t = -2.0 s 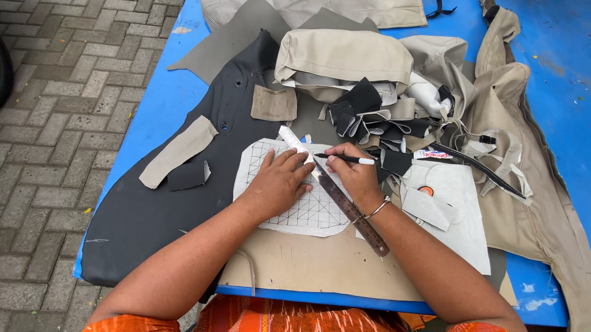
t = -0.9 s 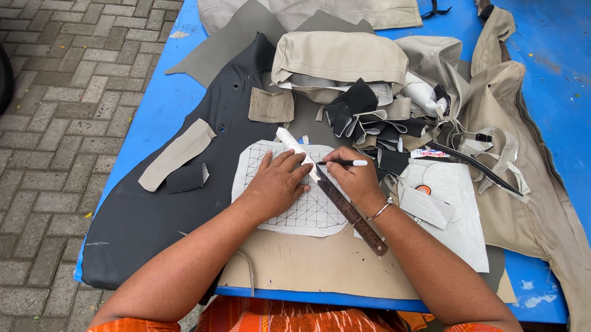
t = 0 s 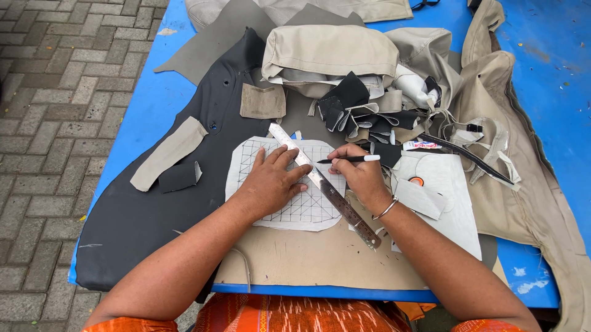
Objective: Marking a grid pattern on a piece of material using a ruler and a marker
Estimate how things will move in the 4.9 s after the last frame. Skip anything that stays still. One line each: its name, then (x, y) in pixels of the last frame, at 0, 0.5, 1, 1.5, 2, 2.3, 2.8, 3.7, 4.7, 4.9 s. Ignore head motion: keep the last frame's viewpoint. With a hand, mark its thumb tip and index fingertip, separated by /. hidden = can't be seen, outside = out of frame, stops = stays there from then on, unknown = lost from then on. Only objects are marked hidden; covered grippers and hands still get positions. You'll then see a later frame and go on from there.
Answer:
black marker with white end: (349, 160) (343, 164) (339, 165) (343, 170) (357, 167) (351, 170) (347, 171) (346, 173) (350, 176) (349, 176)
right hand: (335, 161)/(330, 157) (328, 162)/(324, 157) (325, 163)/(321, 159) (331, 169)/(327, 167) (340, 168)/(337, 168) (338, 169)/(333, 168) (333, 170)/(329, 168) (333, 170)/(328, 168) (338, 177)/(335, 177) (338, 177)/(335, 176)

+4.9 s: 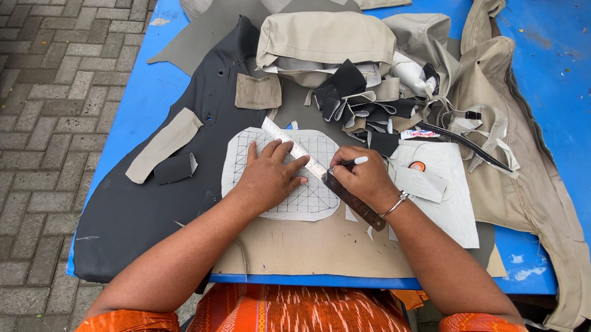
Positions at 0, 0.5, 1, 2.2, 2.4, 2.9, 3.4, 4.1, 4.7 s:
black marker with white end: (347, 165) (347, 165) (349, 167) (349, 151) (347, 150) (338, 151) (335, 151) (342, 156) (346, 159)
right hand: (336, 166)/(333, 165) (335, 166)/(333, 166) (338, 170)/(338, 172) (338, 143)/(331, 135) (336, 144)/(328, 136) (328, 150)/(325, 143) (325, 151)/(323, 144) (331, 155)/(328, 151) (336, 157)/(333, 154)

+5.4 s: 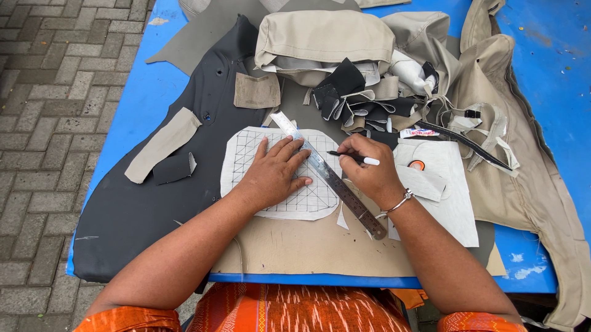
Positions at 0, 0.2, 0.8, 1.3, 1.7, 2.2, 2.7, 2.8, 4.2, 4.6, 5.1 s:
black marker with white end: (354, 157) (363, 145) (366, 161) (360, 162) (357, 163) (361, 167) (359, 159) (358, 158) (366, 155) (350, 144) (346, 145)
left hand: (312, 179)/(309, 151) (309, 181)/(307, 153) (321, 188)/(322, 166) (321, 189)/(322, 166) (321, 189)/(322, 166) (322, 188)/(322, 165) (323, 187)/(325, 162) (324, 186)/(325, 162) (324, 185)/(325, 162) (322, 182)/(321, 160) (322, 179)/(323, 159)
right hand: (340, 156)/(340, 153) (350, 142)/(343, 129) (348, 161)/(346, 159) (342, 163)/(341, 159) (341, 163)/(340, 159) (345, 168)/(344, 165) (343, 156)/(342, 151) (342, 156)/(341, 151) (350, 153)/(349, 148) (335, 145)/(333, 139) (333, 145)/(329, 140)

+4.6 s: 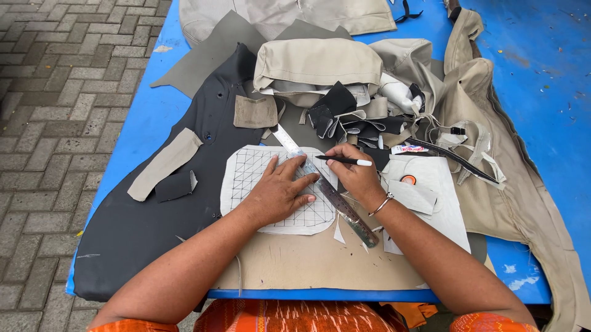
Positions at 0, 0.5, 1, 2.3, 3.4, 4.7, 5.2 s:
metal ruler: (323, 184) (324, 182) (325, 181) (323, 181) (315, 191) (321, 202) (321, 201)
black marker with white end: (344, 160) (340, 160) (337, 161) (335, 157) (356, 157) (349, 179) (351, 180)
left hand: (317, 196)/(316, 175) (317, 193)/(318, 174) (317, 193)/(318, 173) (317, 193)/(317, 173) (310, 196)/(313, 181) (309, 199)/(303, 187) (309, 209)/(309, 194)
right hand: (329, 161)/(327, 155) (327, 161)/(323, 156) (325, 161)/(323, 156) (324, 156)/(319, 149) (341, 156)/(339, 150) (331, 182)/(330, 177) (332, 184)/(331, 179)

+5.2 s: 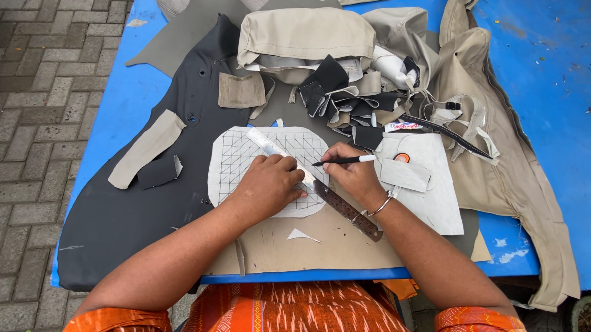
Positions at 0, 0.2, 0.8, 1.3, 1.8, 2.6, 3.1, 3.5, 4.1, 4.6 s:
right hand: (325, 165)/(324, 161) (323, 165)/(322, 162) (325, 168)/(324, 165) (319, 166)/(317, 161) (318, 166)/(316, 162) (324, 171)/(323, 168) (326, 170)/(325, 168) (326, 171)/(325, 168) (325, 172)/(323, 169) (327, 175)/(326, 175)

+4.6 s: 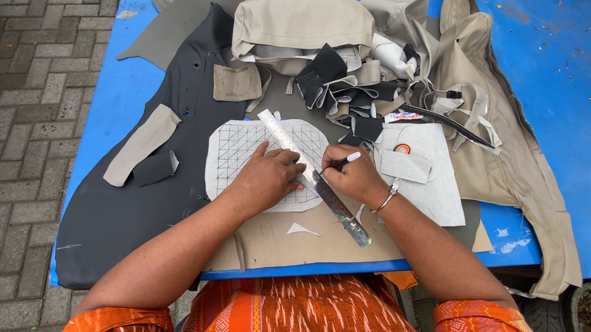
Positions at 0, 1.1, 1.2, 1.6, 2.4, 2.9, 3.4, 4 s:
metal ruler: (313, 176) (295, 183) (296, 183) (297, 182) (299, 183) (297, 172) (291, 142) (316, 135)
black marker with white end: (341, 163) (336, 166) (335, 167) (332, 168) (331, 170) (341, 160) (321, 168) (351, 152)
left hand: (301, 185)/(302, 169) (292, 179)/(292, 163) (292, 180)/(292, 163) (295, 179)/(289, 154) (298, 180)/(287, 159) (300, 168)/(280, 130) (238, 119)/(235, 112) (244, 123)/(238, 116)
right hand: (327, 168)/(326, 167) (318, 173)/(317, 170) (317, 173)/(315, 172) (315, 174)/(314, 172) (316, 175)/(314, 173) (325, 149)/(314, 142) (318, 177)/(313, 146) (351, 155)/(336, 128)

